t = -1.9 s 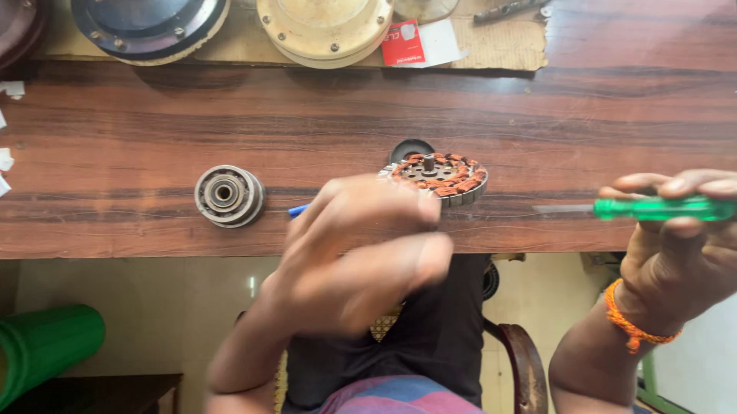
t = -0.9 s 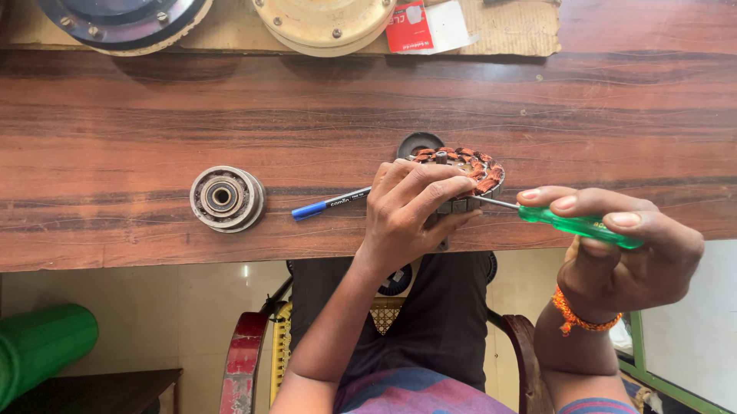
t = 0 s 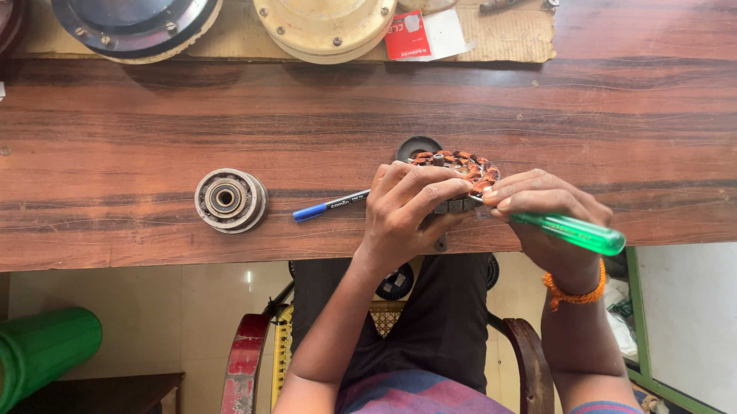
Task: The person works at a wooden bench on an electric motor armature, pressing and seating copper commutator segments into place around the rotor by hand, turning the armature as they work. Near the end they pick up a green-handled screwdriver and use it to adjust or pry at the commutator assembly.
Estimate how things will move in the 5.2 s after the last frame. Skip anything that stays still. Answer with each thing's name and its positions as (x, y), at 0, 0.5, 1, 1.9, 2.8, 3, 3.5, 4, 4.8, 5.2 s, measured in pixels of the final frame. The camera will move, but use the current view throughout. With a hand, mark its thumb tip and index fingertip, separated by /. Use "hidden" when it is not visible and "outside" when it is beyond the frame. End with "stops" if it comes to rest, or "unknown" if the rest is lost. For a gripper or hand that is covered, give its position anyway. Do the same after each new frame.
green-handled screwdriver: (547, 223) (555, 186) (531, 207) (529, 223) (528, 211) (515, 227) (486, 246) (512, 212) (499, 135) (491, 133)
copper-wound motor armature: (447, 181) (446, 177) (444, 177) (449, 176) (440, 167) (439, 167) (440, 167) (438, 163) (412, 157) (395, 154)
left hand: (467, 214)/(464, 184) (465, 209)/(462, 178) (467, 211)/(462, 181) (468, 205)/(463, 172) (450, 194)/(455, 165) (452, 194)/(455, 164) (446, 191)/(453, 164) (446, 187)/(452, 159) (397, 198)/(382, 148) (394, 186)/(383, 156)
right hand: (490, 208)/(506, 204) (501, 189)/(518, 177) (478, 203)/(490, 189) (482, 207)/(495, 199) (489, 195)/(504, 192) (476, 199)/(492, 203) (458, 210)/(470, 214) (475, 190)/(486, 185) (503, 144)/(514, 144) (499, 143)/(505, 136)

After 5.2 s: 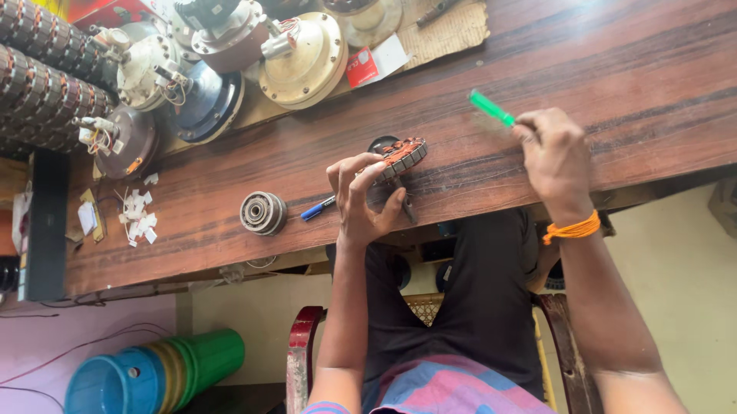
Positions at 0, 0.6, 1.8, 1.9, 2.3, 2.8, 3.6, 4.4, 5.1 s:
green-handled screwdriver: (507, 118) (513, 147) (486, 182) (487, 185) (482, 186) (468, 225) (497, 201) (511, 143) (492, 133)
copper-wound motor armature: (394, 160) (401, 165) (402, 172) (402, 172) (405, 170) (408, 170) (417, 161) stops
left hand: (405, 187)/(380, 163) (420, 179)/(405, 155) (419, 186)/(401, 169) (420, 186)/(401, 170) (424, 191)/(406, 167) (422, 191)/(410, 164) (439, 178)/(427, 150) (445, 178)/(430, 151) (448, 181)/(433, 154)
right hand: (518, 126)/(522, 117) (475, 155)/(492, 138) (450, 185)/(465, 177) (450, 187)/(465, 178) (438, 190)/(452, 182) (431, 202)/(440, 197) (459, 185)/(465, 178) (466, 152)/(470, 148) (451, 156)/(454, 150)

